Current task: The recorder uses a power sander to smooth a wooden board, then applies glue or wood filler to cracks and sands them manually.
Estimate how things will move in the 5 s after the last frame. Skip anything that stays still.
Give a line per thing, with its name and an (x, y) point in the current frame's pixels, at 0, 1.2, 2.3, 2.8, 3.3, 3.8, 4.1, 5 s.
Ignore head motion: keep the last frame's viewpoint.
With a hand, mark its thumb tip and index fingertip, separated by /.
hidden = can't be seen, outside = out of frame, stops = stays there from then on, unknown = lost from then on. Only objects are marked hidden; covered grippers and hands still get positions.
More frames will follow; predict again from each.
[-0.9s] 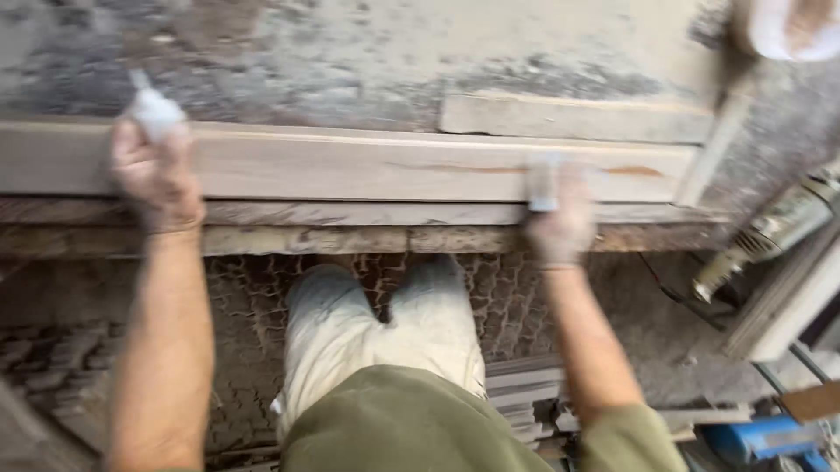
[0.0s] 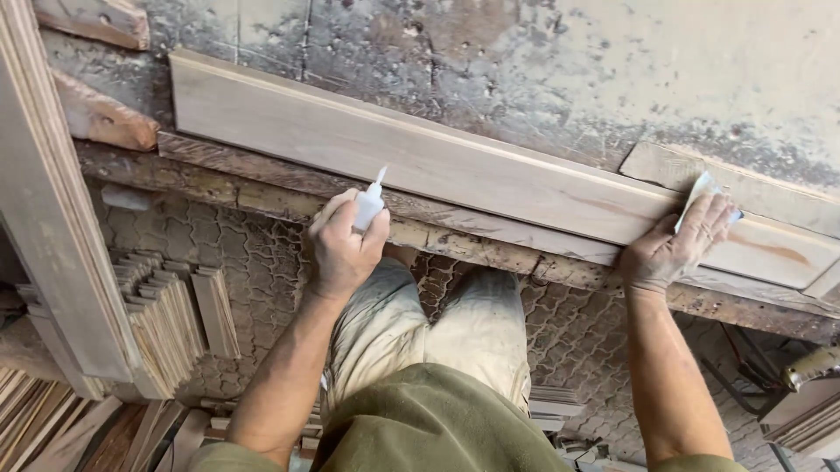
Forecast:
small white glue bottle: (369, 206) (268, 160) (362, 183) (415, 170) (431, 188) (607, 275) (646, 267) (563, 245)
folded blue sandpaper: (706, 203) (719, 197) (716, 206) (554, 236) (810, 290) outside outside outside
left hand: (380, 210)/(367, 213) (280, 164)/(270, 172) (367, 192)/(356, 193) (419, 187)/(415, 173) (445, 190)/(444, 178) (617, 278)/(609, 275) (651, 276)/(637, 276) (568, 248)/(554, 259)
right hand: (680, 214)/(710, 189) (690, 213)/(721, 184) (679, 202)/(716, 184) (516, 251)/(523, 212) (730, 283)/(757, 259) (771, 264)/(812, 252) (800, 277)/outside (803, 275)/outside

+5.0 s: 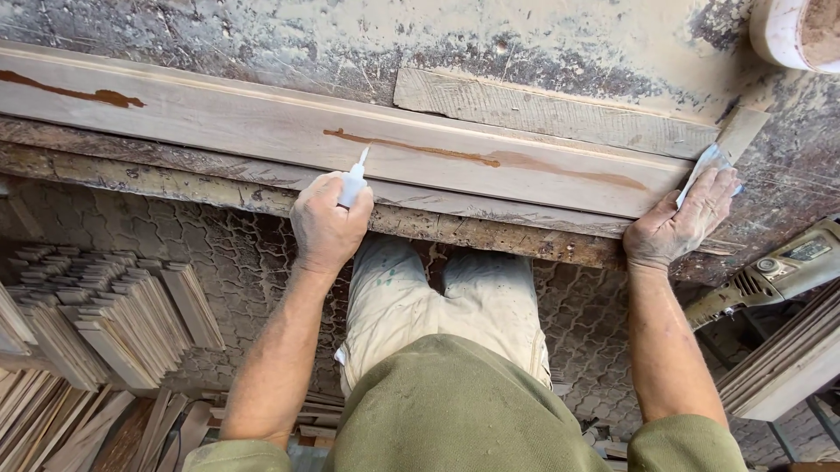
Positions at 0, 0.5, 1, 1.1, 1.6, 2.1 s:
small white glue bottle: (352, 185) (394, 187) (300, 166) (300, 157) (373, 188) (601, 236)
folded blue sandpaper: (707, 174) (709, 172) (685, 187) (598, 184) (580, 194) outside
left hand: (357, 187)/(347, 200) (399, 191)/(390, 203) (310, 169)/(308, 160) (308, 169)/(305, 164) (378, 202)/(377, 177) (600, 254)/(615, 223)
right hand: (672, 196)/(715, 164) (674, 193)/(716, 163) (640, 188)/(673, 169) (551, 190)/(581, 168) (553, 200)/(570, 169) (628, 245)/(658, 205)

